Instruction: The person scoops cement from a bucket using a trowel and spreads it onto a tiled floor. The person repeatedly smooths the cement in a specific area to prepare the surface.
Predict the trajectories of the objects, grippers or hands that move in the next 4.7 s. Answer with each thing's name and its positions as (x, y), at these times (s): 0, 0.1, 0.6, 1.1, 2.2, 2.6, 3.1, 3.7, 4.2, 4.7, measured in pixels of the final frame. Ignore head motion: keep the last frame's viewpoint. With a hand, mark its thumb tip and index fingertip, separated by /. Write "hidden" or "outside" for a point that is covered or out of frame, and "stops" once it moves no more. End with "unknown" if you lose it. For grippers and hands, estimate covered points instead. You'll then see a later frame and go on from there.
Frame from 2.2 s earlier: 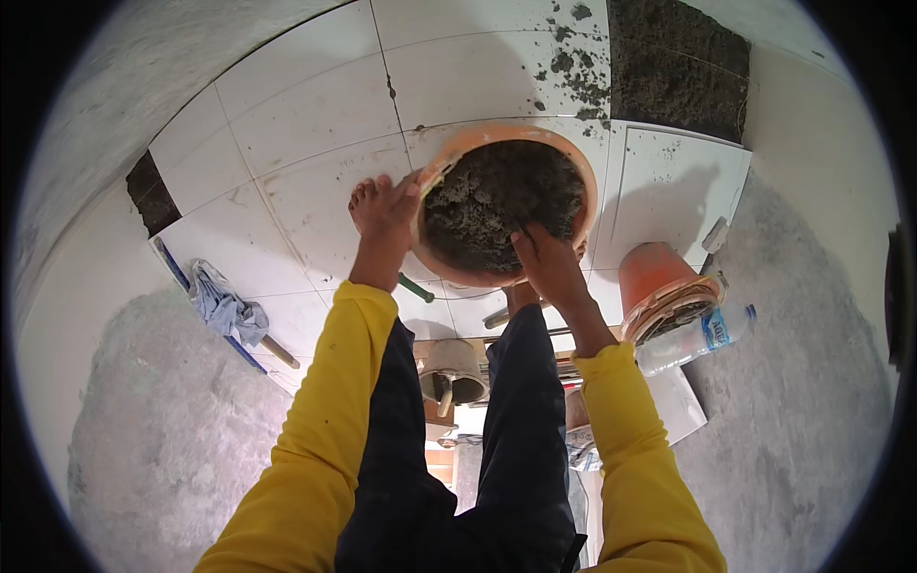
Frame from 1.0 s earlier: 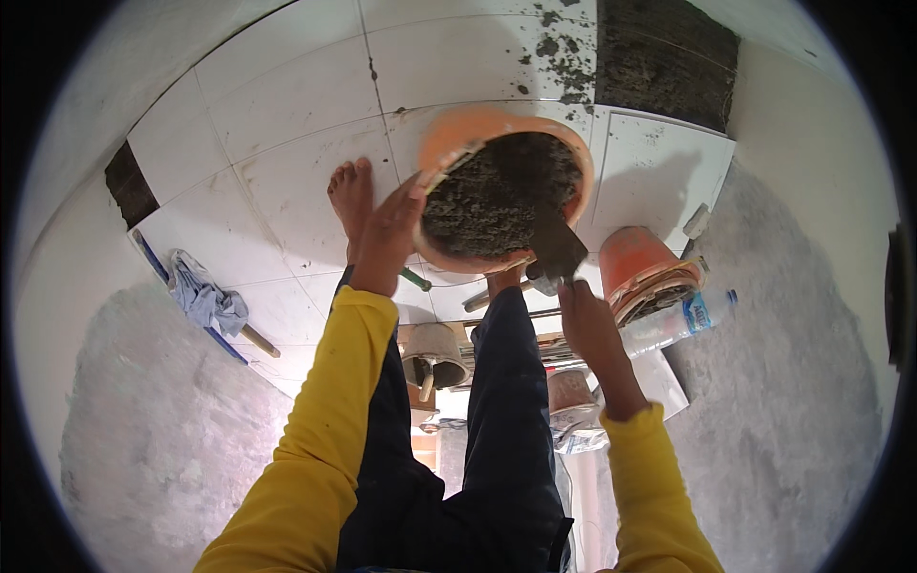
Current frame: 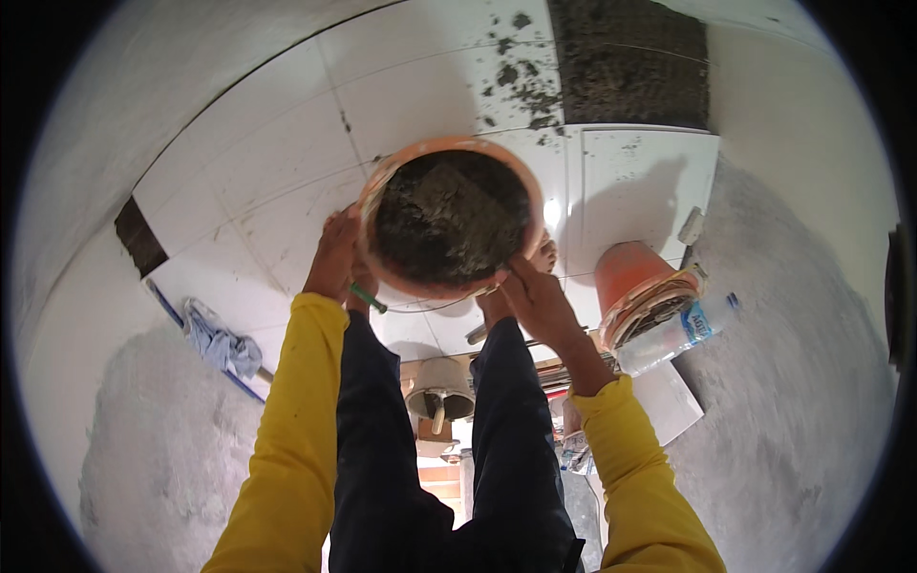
orange bucket of cement: (450, 218) (447, 219) (438, 213) (464, 222) (460, 216) (444, 218) (450, 219) (480, 225) (469, 213) (453, 209)
trowel with wooden handle: (484, 241) (495, 250) (655, 109) (572, 279) (473, 240) (581, 232) (618, 207) (476, 258) (478, 247) (495, 249)
left hand: (353, 212)/(364, 201) (347, 215)/(360, 207) (341, 205)/(357, 202) (369, 225)/(374, 211) (353, 208)/(367, 201) (345, 210)/(363, 208) (351, 218)/(355, 210) (407, 223)/(406, 205) (372, 200)/(381, 207) (356, 189)/(367, 191)
right hand: (501, 276)/(504, 270) (517, 280)/(512, 273) (664, 120)/(648, 117) (571, 319)/(580, 317) (486, 267)/(494, 260) (598, 260)/(585, 266) (629, 251)/(617, 265) (470, 268)/(477, 275) (499, 255)/(502, 257) (524, 268)/(524, 263)

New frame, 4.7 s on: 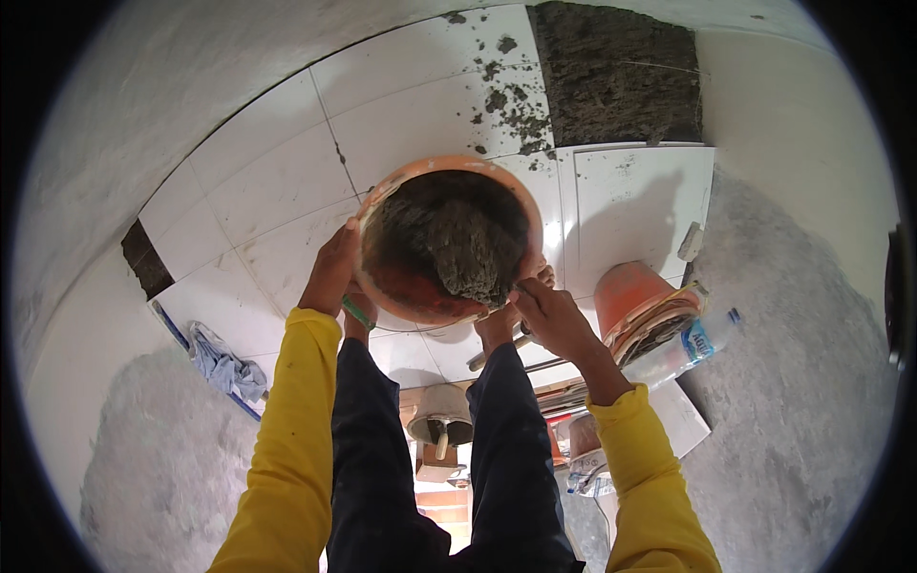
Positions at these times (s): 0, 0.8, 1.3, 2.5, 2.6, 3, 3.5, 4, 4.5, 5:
orange bucket of cement: (446, 239) (437, 243) (473, 238) (457, 243) (456, 242) (438, 242) (431, 236) (483, 249) (472, 252) (451, 237)
trowel with wooden handle: (487, 278) (681, 91) (496, 215) (450, 268) (462, 271) (543, 263) (688, 133) (584, 290) (453, 266) (457, 271)
left hand: (349, 223)/(362, 223) (340, 226)/(357, 234) (389, 217)/(392, 215) (363, 238)/(366, 233) (360, 229)/(371, 228) (345, 224)/(355, 226) (336, 216)/(354, 224) (398, 255)/(384, 237) (390, 246)/(402, 237) (353, 226)/(368, 225)
right hand: (516, 296)/(517, 290) (661, 114)/(670, 121) (484, 267)/(493, 244) (464, 286)/(473, 308) (477, 289)/(484, 310) (561, 294)/(550, 309) (683, 147)/(689, 158) (580, 335)/(594, 336) (450, 294)/(458, 270) (468, 309)/(476, 293)

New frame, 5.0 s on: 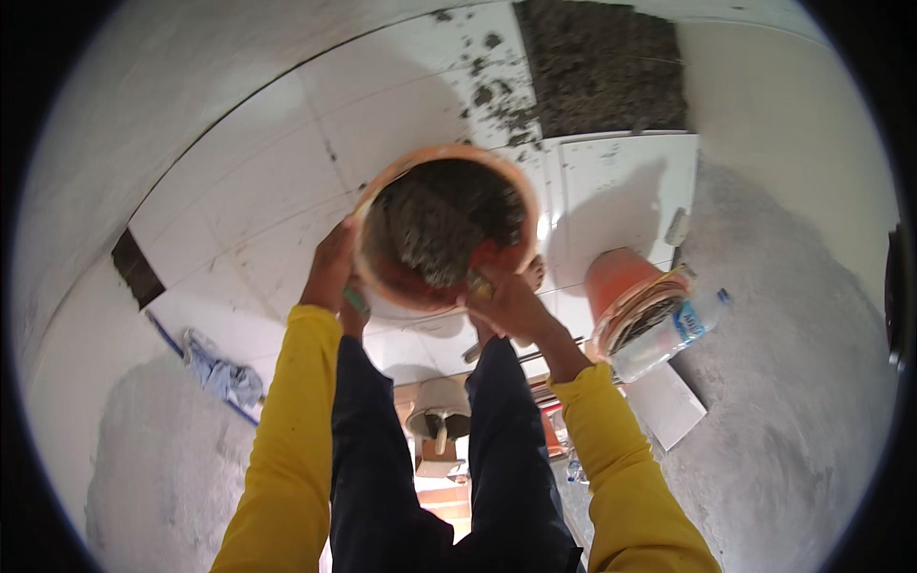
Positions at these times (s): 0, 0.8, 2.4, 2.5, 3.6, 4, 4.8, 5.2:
orange bucket of cement: (446, 226) (428, 230) (388, 214) (388, 214) (384, 211) (387, 217) (383, 218) (379, 222)
trowel with wooden handle: (453, 259) (687, 84) (527, 231) (521, 241) (608, 139) (574, 99) (607, 85) (644, 119)
left hand: (348, 219)/(363, 217) (331, 221)/(349, 223) (303, 149)/(310, 160) (306, 145)/(311, 157) (286, 165)/(299, 170) (284, 185)/(304, 174) (288, 183)/(306, 181) (316, 156)/(333, 157)
right hand: (465, 297)/(471, 281) (660, 95)/(660, 104) (551, 259)/(554, 247) (545, 270)/(547, 258) (588, 184)/(599, 174) (553, 127)/(566, 123) (578, 108)/(590, 110) (626, 139)/(628, 148)

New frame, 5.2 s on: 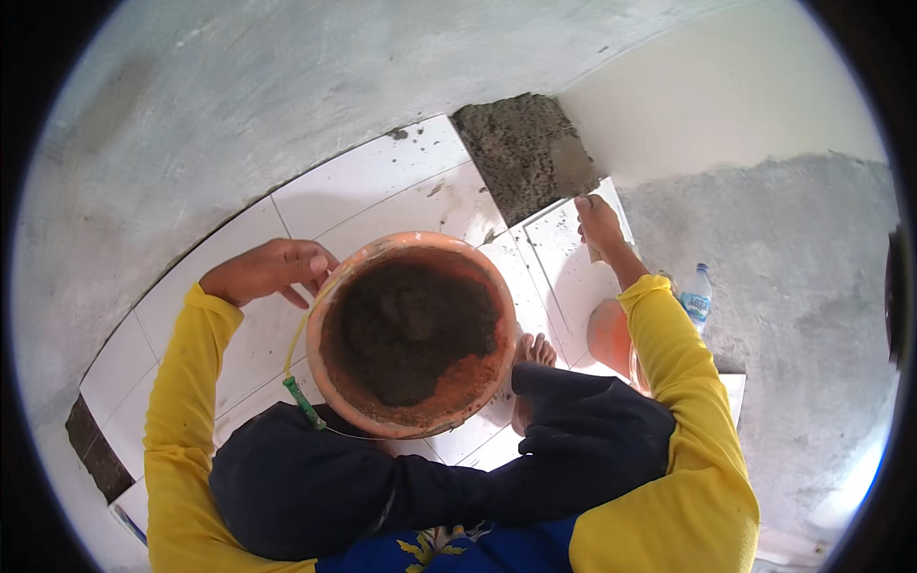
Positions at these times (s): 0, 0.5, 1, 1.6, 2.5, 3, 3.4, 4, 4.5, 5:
orange bucket of cement: (411, 334) (408, 334) (386, 357) (399, 344) (392, 349) (387, 350) (393, 345) (393, 350) (389, 354) (382, 359)
trowel with wooden handle: (577, 178) (553, 156) (522, 141) (517, 136) (547, 162) (553, 207) (557, 215) (536, 179) (542, 156) (559, 161)
left hand: (331, 262)/(337, 277) (327, 304)/(320, 313) (295, 328)/(293, 345) (307, 320)/(304, 335) (297, 313)/(297, 327) (295, 312)/(296, 328) (296, 316)/(299, 326) (287, 339)/(294, 351) stops
right hand: (572, 201)/(574, 210) (547, 178)/(549, 183) (524, 156)/(527, 165) (517, 156)/(522, 161) (551, 188)/(552, 189) (572, 212)/(569, 230) (566, 238)/(567, 244) (554, 191)/(546, 201) (553, 171)/(554, 177) (576, 171)/(571, 185)

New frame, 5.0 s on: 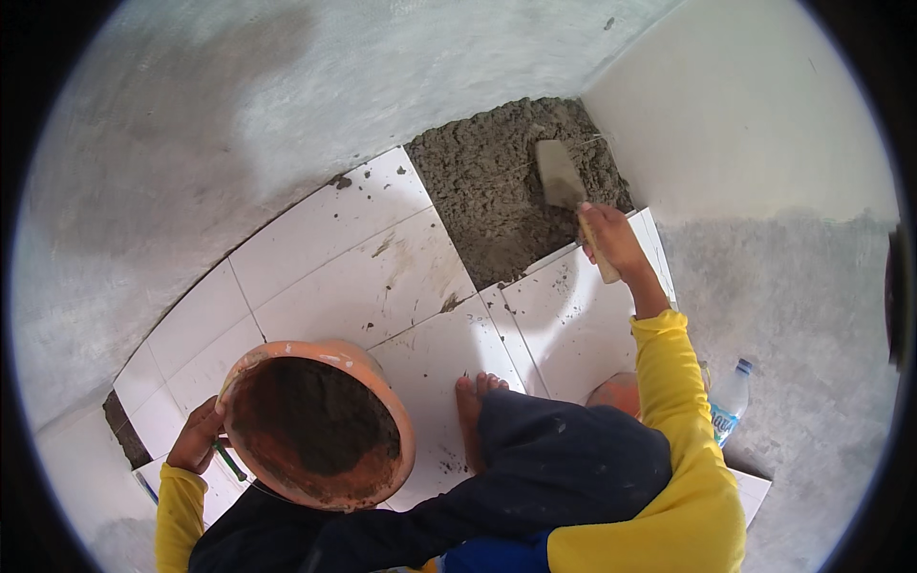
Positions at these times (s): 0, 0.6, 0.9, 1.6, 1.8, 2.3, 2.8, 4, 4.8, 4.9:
trowel with wooden handle: (566, 191) (551, 163) (551, 162) (549, 124) (491, 140) (468, 143) (545, 120) (484, 173) (542, 155) (561, 155)
right hand: (587, 204)/(583, 222) (563, 180)/(569, 193) (571, 180)/(578, 188) (566, 169)/(567, 154) (521, 187)/(519, 168) (503, 186)/(502, 168) (568, 160)/(566, 142) (509, 182)/(490, 197) (541, 171)/(535, 182) (554, 167)/(548, 179)

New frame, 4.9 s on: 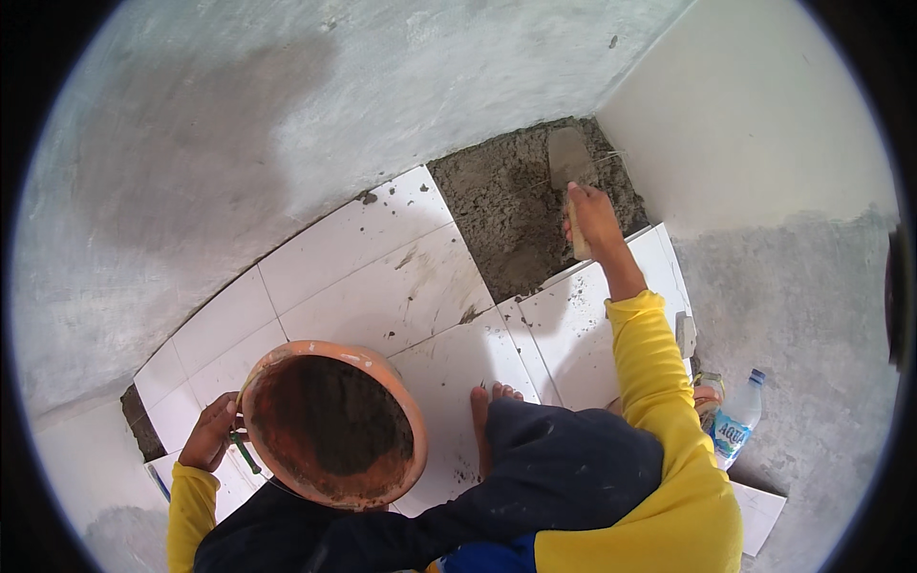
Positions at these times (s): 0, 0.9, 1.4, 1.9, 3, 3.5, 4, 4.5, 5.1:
trowel with wooden handle: (573, 172) (594, 169) (558, 247) (533, 287) (551, 267) (583, 224) (501, 259) (507, 247) (544, 323)
left hand: (232, 400)/(253, 398) (229, 401)/(252, 401) (231, 408)/(254, 413) (224, 416)/(249, 428) (228, 413)/(253, 418) (228, 416)/(252, 423) (228, 415)/(253, 423) (225, 418)/(251, 417) (221, 416)/(249, 413)
right hand: (567, 184)/(562, 196) (601, 177)/(588, 190) (578, 280)/(581, 268) (571, 309)/(575, 290) (588, 277)/(597, 269) (595, 241)/(599, 248) (524, 265)/(527, 286) (519, 270)/(533, 276) (563, 340)/(575, 339)

